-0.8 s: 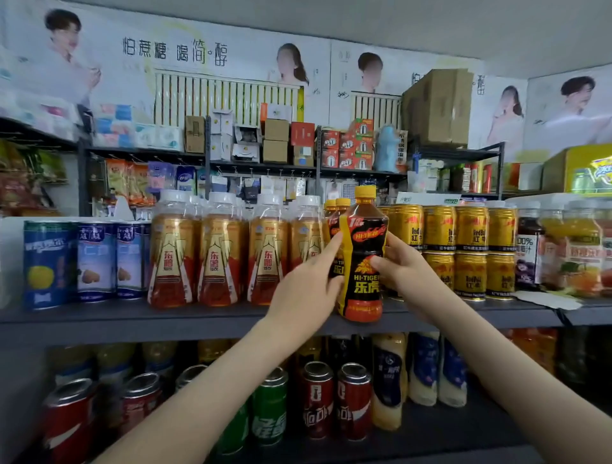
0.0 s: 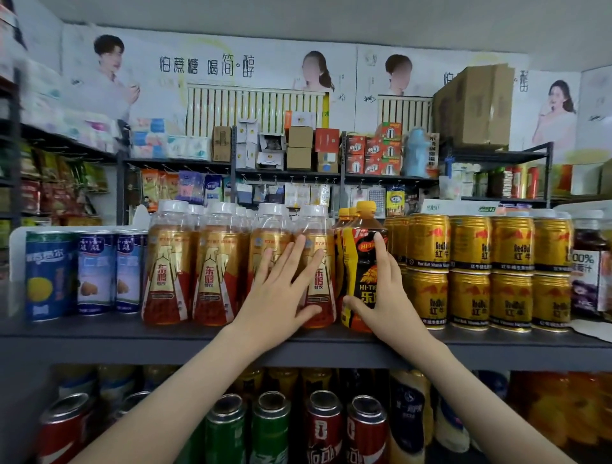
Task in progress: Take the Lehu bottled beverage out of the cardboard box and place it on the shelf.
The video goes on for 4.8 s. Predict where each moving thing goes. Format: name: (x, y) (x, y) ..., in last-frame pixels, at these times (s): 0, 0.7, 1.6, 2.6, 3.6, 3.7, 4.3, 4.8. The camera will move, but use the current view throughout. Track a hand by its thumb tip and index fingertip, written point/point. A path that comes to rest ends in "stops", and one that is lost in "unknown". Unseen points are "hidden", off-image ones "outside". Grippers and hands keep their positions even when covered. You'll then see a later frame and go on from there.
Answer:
left hand: (322, 303)/(320, 246) (176, 272)/(164, 220) (197, 295)/(183, 229) (259, 322)/(262, 248) (455, 302)/(444, 248) (451, 302)/(443, 248) (447, 302)/(440, 248) (484, 316)/(498, 254)
right hand: (342, 292)/(380, 228) (220, 295)/(223, 231) (216, 285)/(219, 219) (282, 292)/(294, 233) (460, 311)/(485, 257) (461, 303)/(492, 251) (454, 298)/(483, 247) (504, 306)/(529, 252)

